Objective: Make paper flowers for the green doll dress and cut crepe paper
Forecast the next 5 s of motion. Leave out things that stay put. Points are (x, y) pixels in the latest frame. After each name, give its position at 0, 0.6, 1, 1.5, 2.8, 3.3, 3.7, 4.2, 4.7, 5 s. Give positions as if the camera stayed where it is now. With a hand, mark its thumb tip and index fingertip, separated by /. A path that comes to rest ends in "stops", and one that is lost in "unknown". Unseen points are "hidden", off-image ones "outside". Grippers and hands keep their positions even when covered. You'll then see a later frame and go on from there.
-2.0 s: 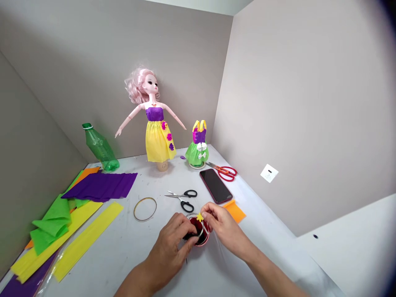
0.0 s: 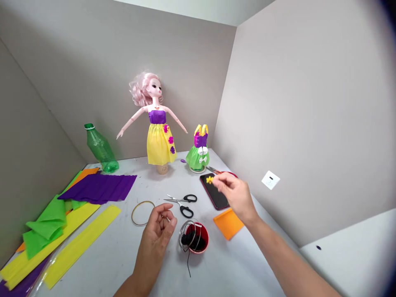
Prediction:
small yellow flower: (210, 180) (204, 152) stops
left hand: (175, 216)/(172, 208) (175, 216)/(172, 211) (177, 218)/(173, 213) (176, 209)/(173, 205) (205, 151)/(197, 143) (205, 150)/(198, 143) (205, 150)/(198, 143) (205, 150)/(198, 144) (206, 151)/(198, 144) (202, 148)/(198, 145)
right hand: (213, 180)/(212, 184) (206, 152)/(205, 153) (206, 151)/(205, 153) (206, 151)/(205, 153) (206, 150)/(204, 152) (206, 151)/(205, 152) (207, 150)/(208, 152) (206, 150)/(207, 148) stops

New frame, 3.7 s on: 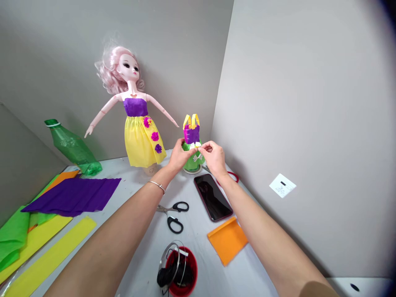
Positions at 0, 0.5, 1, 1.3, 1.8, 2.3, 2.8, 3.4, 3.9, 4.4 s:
red cup with black thread and metal rings: (181, 271) (181, 271) (181, 271) (181, 271) (181, 271) (181, 271) (181, 271) (181, 271) (175, 280) (174, 278)
left hand: (198, 148)/(189, 139) (198, 148)/(189, 140) (199, 149)/(190, 141) (194, 146)/(190, 141) (196, 149)/(190, 141) (197, 154)/(190, 141) (186, 157)/(178, 148) (131, 233)/(118, 258) (140, 262)/(137, 266) (157, 270)/(160, 252)
right hand: (200, 148)/(201, 149) (199, 147)/(201, 144) (199, 147)/(203, 144) (198, 147)/(203, 144) (199, 148)/(203, 145) (200, 148)/(202, 145) (216, 150)/(214, 154) (207, 237)/(207, 229) outside/(166, 245) (178, 291)/(170, 246)

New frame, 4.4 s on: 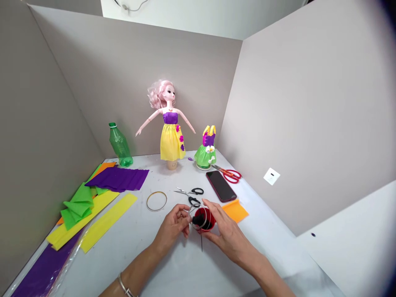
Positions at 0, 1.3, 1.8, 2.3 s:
red cup with black thread and metal rings: (204, 220) (222, 151) (219, 147) (219, 148)
left hand: (193, 215)/(191, 211) (197, 221)/(194, 219) unknown
right hand: (205, 230)/(202, 200) (219, 153)/(223, 148) (214, 149)/(216, 146) (225, 155)/(226, 154)

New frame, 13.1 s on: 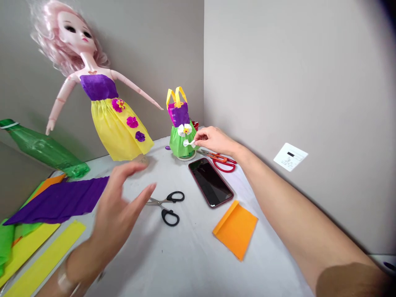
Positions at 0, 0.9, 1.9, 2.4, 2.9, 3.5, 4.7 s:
left hand: (160, 175)/(151, 160) (192, 141)/(177, 132) (191, 141)/(178, 136) (185, 142)/(178, 135) (183, 139)/(178, 135) (185, 144)/(177, 136) (187, 143)/(176, 136)
right hand: (196, 143)/(196, 144) (193, 140)/(193, 142) (189, 140)/(190, 130) (188, 139)/(190, 130) (187, 140)/(189, 130) (188, 141)/(188, 130) (187, 145)/(186, 131)

